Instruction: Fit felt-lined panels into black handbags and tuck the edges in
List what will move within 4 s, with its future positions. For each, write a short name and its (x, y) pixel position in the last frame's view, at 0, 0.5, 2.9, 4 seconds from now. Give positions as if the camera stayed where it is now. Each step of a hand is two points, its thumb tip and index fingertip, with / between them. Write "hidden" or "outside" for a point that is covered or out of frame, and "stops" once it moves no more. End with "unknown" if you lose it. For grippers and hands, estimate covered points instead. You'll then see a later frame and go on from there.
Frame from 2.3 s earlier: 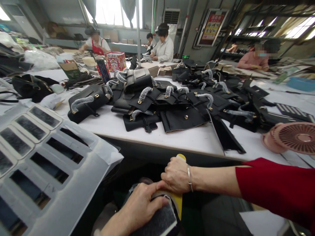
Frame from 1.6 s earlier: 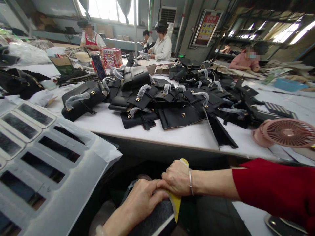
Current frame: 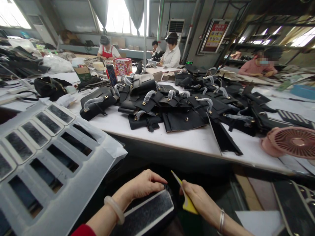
yellow forked tucking tool: (188, 198) (175, 184) (90, 212) (81, 221)
black handbag with felt-lined base: (147, 212) (146, 213) hidden (109, 230)
right hand: (180, 180)/(180, 198) (164, 184)/(162, 174) (66, 234)/(86, 216) outside/(79, 229)

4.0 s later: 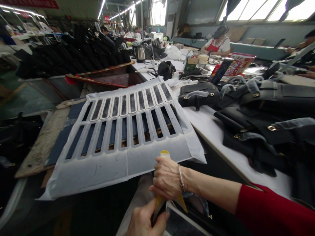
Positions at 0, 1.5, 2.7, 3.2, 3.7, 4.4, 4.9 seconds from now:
yellow forked tucking tool: (167, 185) (180, 202) (199, 204) (187, 190) (189, 194) (193, 203) (195, 200)
black handbag with felt-lined base: (185, 222) outside outside outside outside outside outside
left hand: (164, 212)/(165, 212) (164, 213)/(169, 211) (167, 206)/(176, 202) (168, 206)/(178, 199) unknown
right hand: (150, 191)/(163, 188) (159, 188)/(171, 198) (184, 175)/(192, 199) (180, 187)/(188, 193) (187, 197)/(195, 201) (192, 207)/(196, 212) (193, 204)/(199, 209)

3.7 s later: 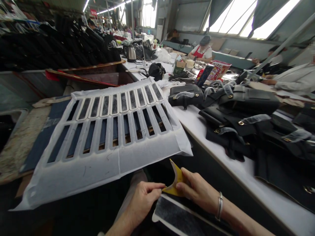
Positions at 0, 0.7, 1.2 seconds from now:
yellow forked tucking tool: (178, 181) (182, 189) (183, 185)
right hand: (177, 184)/(183, 187) (181, 192)/(185, 196) (182, 189)/(187, 193)

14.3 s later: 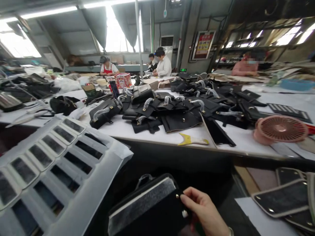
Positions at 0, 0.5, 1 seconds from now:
black base panel with metal studs: (157, 218) (144, 205) (146, 203)
right hand: (180, 194)/(184, 205) (170, 175)/(179, 185) (169, 175)/(177, 187)

